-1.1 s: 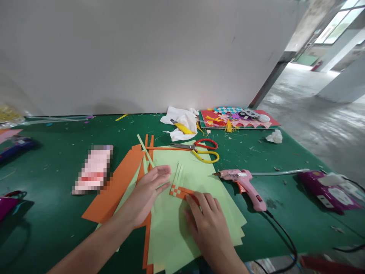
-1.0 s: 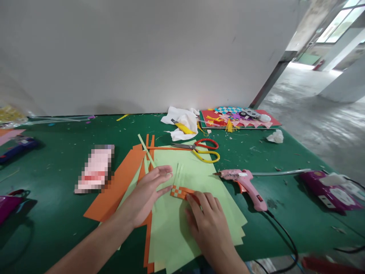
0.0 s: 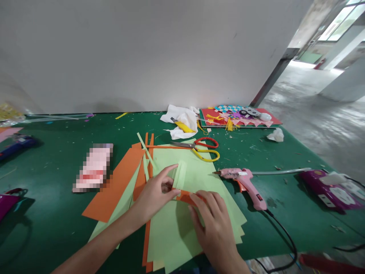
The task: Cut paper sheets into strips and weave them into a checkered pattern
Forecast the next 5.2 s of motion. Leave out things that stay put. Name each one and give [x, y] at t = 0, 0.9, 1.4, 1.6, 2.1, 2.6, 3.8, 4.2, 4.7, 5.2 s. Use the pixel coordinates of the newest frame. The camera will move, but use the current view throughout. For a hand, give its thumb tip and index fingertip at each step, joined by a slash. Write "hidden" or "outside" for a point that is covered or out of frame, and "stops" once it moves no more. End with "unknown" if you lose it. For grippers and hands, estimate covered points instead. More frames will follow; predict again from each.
orange and green woven paper strips: [181, 192] [180, 198] [178, 199] [165, 185] [186, 218] [168, 186] [178, 198] [178, 198] [178, 197] [180, 200]
left hand: [180, 189]/[179, 166] [181, 199]/[182, 177] [176, 194]/[177, 170] [163, 182]/[165, 153] [189, 217]/[196, 186] [166, 176]/[172, 159] [179, 207]/[181, 193] [179, 207]/[180, 192] [178, 206]/[181, 192] [182, 189]/[179, 193]
right hand: [195, 206]/[189, 197] [185, 204]/[188, 215] [192, 205]/[197, 223] [198, 212]/[200, 227] [185, 209]/[179, 219] [229, 206]/[218, 214] [194, 191]/[190, 188] [193, 189]/[191, 191] [197, 192]/[195, 192] [196, 197]/[192, 197]

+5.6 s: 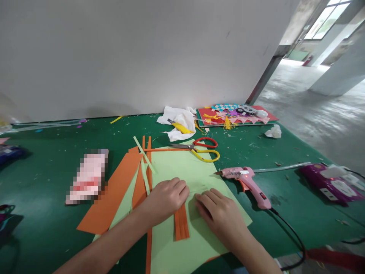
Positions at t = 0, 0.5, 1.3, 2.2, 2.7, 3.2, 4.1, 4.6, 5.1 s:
pink hot glue gun: [245, 178] [245, 178] [245, 178] [245, 176] [226, 176] [211, 178] stops
left hand: [183, 192]/[181, 196] [181, 193]/[182, 194] [184, 194]/[184, 188] [179, 193]/[182, 193] stops
right hand: [199, 201]/[194, 201] [199, 201]/[195, 200] [201, 202]/[186, 190] [239, 189]/[251, 182] [228, 189]/[235, 179] [216, 193]/[220, 181] stops

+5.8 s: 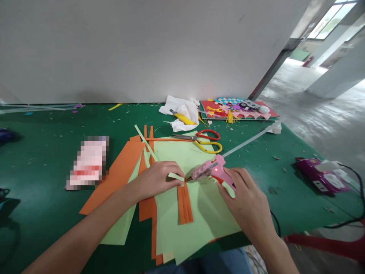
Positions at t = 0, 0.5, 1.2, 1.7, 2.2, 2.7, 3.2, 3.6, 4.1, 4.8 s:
orange and green woven paper strips: [184, 191] [185, 191] [188, 190] [188, 190] [188, 189] [188, 189] [189, 188] [186, 187] [185, 192] [177, 180]
pink hot glue gun: [216, 167] [223, 165] [263, 165] [265, 167] [263, 167] [260, 168] [255, 166] stops
left hand: [182, 182]/[186, 181] [183, 181]/[185, 181] [183, 180]/[184, 181] [184, 177]/[184, 179] [185, 177]/[184, 179] [185, 178]/[185, 179] [189, 169]/[186, 176] [188, 183]/[184, 169] [190, 188]/[186, 183] [181, 181]/[170, 185]
right hand: [222, 181]/[225, 170] [225, 178]/[232, 167] [262, 176]/[270, 170] [265, 178]/[272, 172] [262, 178]/[269, 172] [259, 178]/[267, 172] [253, 174]/[260, 169] [239, 181]/[243, 169] [198, 186]/[195, 164] [188, 177]/[197, 181]

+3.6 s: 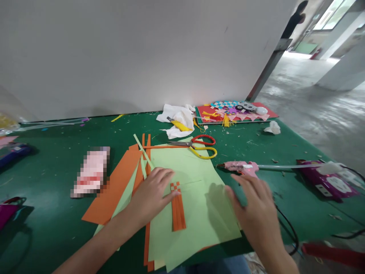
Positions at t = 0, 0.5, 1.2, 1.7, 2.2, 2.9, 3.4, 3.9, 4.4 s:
orange and green woven paper strips: [178, 195] [177, 199] [168, 188] [169, 190] [167, 192] [166, 192] [159, 179] [167, 183] [172, 188]
left hand: [180, 191]/[177, 177] [180, 196]/[177, 191] [170, 189]/[161, 193] [165, 177]/[168, 190] [171, 181]/[157, 193] [171, 180]/[156, 192] [160, 166]/[161, 175] [163, 171]/[163, 167] [170, 179]/[168, 177]
right hand: [228, 188]/[232, 176] [189, 193]/[187, 172] [178, 185]/[188, 188] [180, 189]/[189, 192] [172, 192]/[173, 177] [175, 178]/[177, 183] [197, 156]/[198, 168] [170, 182]/[175, 185] [172, 181]/[188, 188]

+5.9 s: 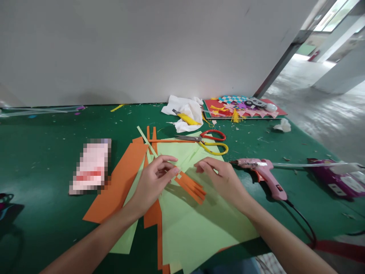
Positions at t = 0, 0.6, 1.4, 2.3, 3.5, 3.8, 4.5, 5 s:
orange and green woven paper strips: [184, 177] [187, 186] [183, 190] [179, 188] [179, 187] [179, 187] [173, 169] [175, 167]
left hand: [179, 167]/[177, 162] [188, 181]/[188, 172] [185, 180]/[189, 171] [185, 180]/[187, 170] [185, 178]/[187, 169] [184, 176]/[185, 168] [173, 162]/[171, 156] [173, 161]/[170, 154]
right hand: [201, 162]/[197, 169] [190, 176]/[191, 178] [198, 176]/[191, 167] [197, 169]/[200, 176] [200, 165]/[203, 175] [228, 144]/[227, 153] [209, 154]/[206, 155] [199, 168]/[215, 180]

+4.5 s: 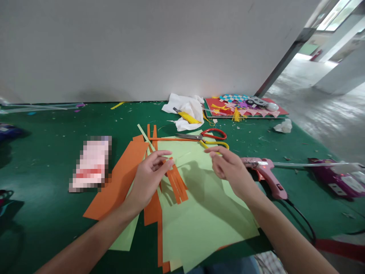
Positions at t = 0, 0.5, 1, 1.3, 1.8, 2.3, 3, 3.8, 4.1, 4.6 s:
orange and green woven paper strips: [173, 167] [176, 165] [176, 161] [183, 170] [184, 173] [184, 172] [187, 178] [189, 182] stops
left hand: [174, 160]/[171, 155] [174, 159]/[171, 153] [177, 161]/[174, 156] [182, 170]/[176, 161] [185, 172]/[178, 163] [181, 177]/[185, 177] [179, 169]/[184, 168] [188, 179]/[184, 194] [188, 177]/[177, 192] [186, 176]/[177, 191]
right hand: [210, 152]/[207, 154] [199, 167]/[216, 178] [211, 152]/[208, 169] [188, 176]/[192, 181] [189, 174]/[192, 182] [198, 165]/[198, 172] [192, 177]/[196, 183] [185, 185]/[196, 186] [189, 177]/[193, 185] [188, 181]/[195, 185]

